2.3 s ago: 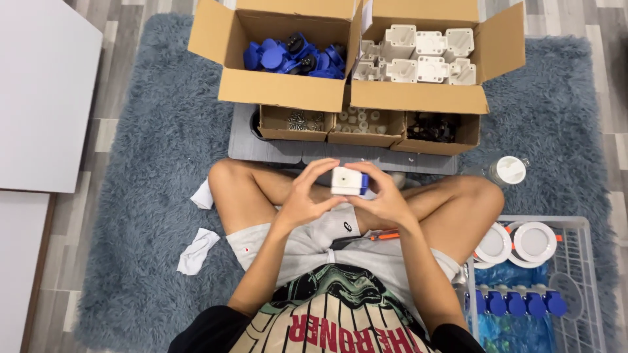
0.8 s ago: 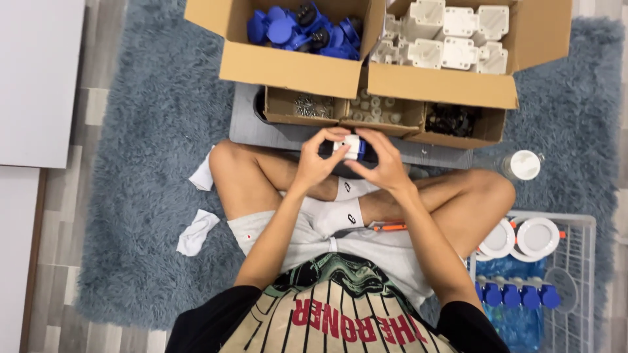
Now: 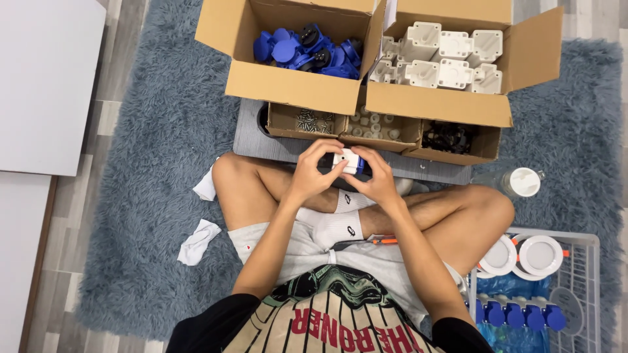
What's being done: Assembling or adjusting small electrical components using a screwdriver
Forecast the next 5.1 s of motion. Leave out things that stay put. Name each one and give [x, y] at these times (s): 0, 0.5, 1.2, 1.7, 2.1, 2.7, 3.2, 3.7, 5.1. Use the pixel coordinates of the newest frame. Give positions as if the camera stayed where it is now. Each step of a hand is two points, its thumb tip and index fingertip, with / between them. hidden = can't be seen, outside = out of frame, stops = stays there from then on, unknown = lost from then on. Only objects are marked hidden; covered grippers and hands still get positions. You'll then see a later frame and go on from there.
orange-handled screwdriver: [376, 240] [376, 240] [376, 240] [376, 240] [376, 240] [379, 241] [379, 239] [371, 216] [409, 188]
left hand: [346, 162]/[344, 154] [342, 166]/[351, 157] [345, 167]/[354, 160] [350, 162]/[351, 156] [381, 145]/[375, 137] [367, 249]/[378, 235] [374, 247]/[379, 233] [366, 224]/[377, 211] [353, 172]/[355, 159]
right hand: [343, 173]/[354, 149] [343, 173]/[353, 150] [342, 173]/[353, 151] [341, 173]/[352, 151] [342, 174]/[355, 155] [339, 174]/[351, 151] [341, 178]/[354, 148] [392, 223]/[390, 201] [446, 193]/[438, 188]

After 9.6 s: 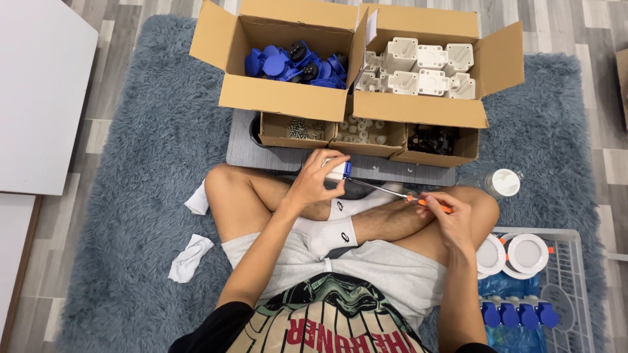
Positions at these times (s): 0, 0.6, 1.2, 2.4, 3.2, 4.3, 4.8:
left hand: [342, 182]/[349, 159] [343, 182]/[349, 159] [344, 182]/[350, 158] [349, 177]/[356, 173] [344, 186]/[346, 157] [348, 189]/[345, 173] [344, 179]/[343, 174]

